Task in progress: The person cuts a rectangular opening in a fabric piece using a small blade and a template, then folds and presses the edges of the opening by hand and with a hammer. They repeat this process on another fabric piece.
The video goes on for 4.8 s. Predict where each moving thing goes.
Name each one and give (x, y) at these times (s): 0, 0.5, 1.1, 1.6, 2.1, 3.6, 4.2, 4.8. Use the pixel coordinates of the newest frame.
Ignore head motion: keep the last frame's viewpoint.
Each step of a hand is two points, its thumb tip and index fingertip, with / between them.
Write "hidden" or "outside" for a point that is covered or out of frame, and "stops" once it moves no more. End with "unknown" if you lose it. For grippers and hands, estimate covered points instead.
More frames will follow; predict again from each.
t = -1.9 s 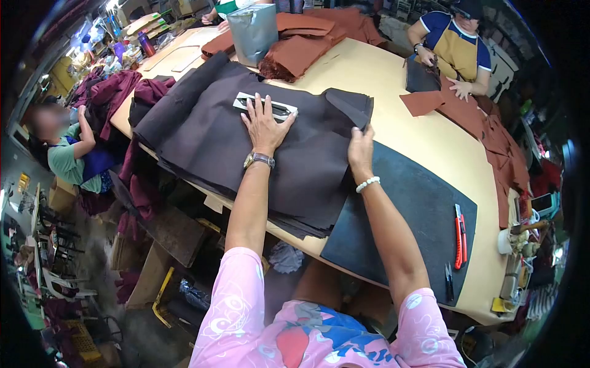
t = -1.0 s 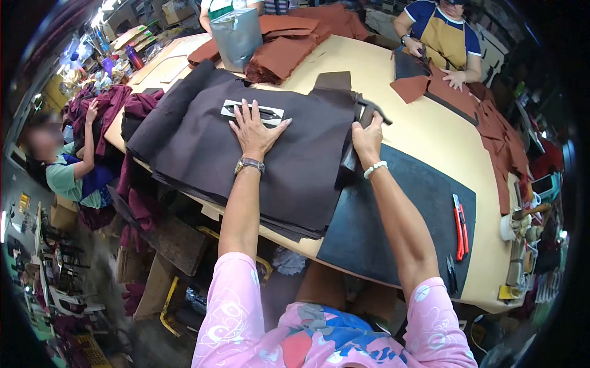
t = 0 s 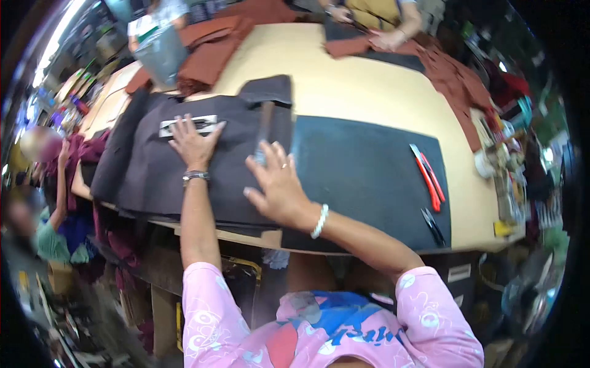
dark fabric piece with white rectangular frame: hidden (450, 332) (450, 332) (444, 343) (481, 309) (335, 190) (350, 191) (352, 195)
left hand: (221, 126)/(186, 115) (230, 116)/(213, 95) (350, 207)/(335, 177) unknown
right hand: (249, 193)/(251, 160) (421, 296)/(433, 287) (424, 319)/(437, 314) (471, 337)/(467, 338) (476, 287)/(475, 291) (390, 257)/(390, 236) (443, 242)/(443, 233) (444, 241)/(446, 237)

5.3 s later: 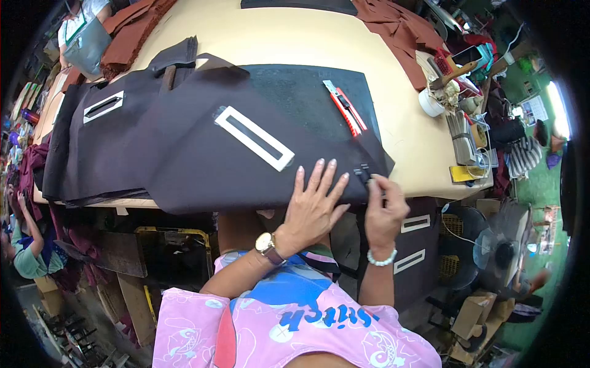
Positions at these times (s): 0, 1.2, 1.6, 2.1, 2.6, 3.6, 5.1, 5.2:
dark fabric piece with white rectangular frame: (254, 141) (254, 141) (254, 141) (254, 141) (254, 141) (254, 141) (244, 156) (247, 159)
red utility knife: (346, 109) (265, 134) (262, 134) (252, 121) (253, 124) (310, 161) (338, 113) (338, 113)
black thread snips: (364, 175) (347, 161) (347, 161) hidden hidden hidden hidden hidden
right hand: (378, 182)/(378, 178) (274, 145)/(261, 126) (273, 144)/(260, 125) (262, 128)/(249, 116) (265, 133)/(248, 124) (324, 172)/(307, 150) (263, 143)/(257, 145) (267, 154)/(262, 155)

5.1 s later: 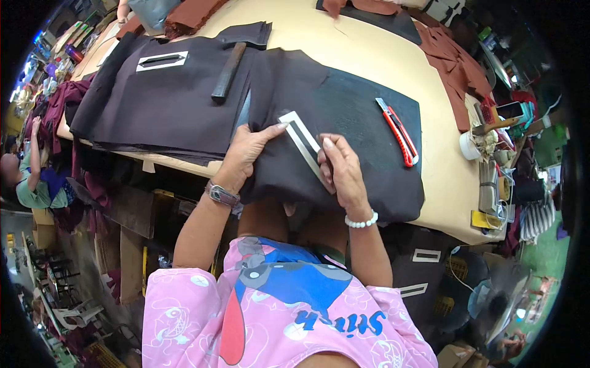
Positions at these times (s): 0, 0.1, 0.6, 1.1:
dark fabric piece with white rectangular frame: (302, 147) (304, 151) (313, 148) (320, 152)
left hand: (285, 121)/(280, 126) (285, 126)/(284, 127) (303, 135)/(303, 131) (313, 148)/(310, 141)
right hand: (326, 140)/(318, 140) (327, 151)/(319, 151) (334, 161)/(331, 165) (338, 161)/(338, 167)

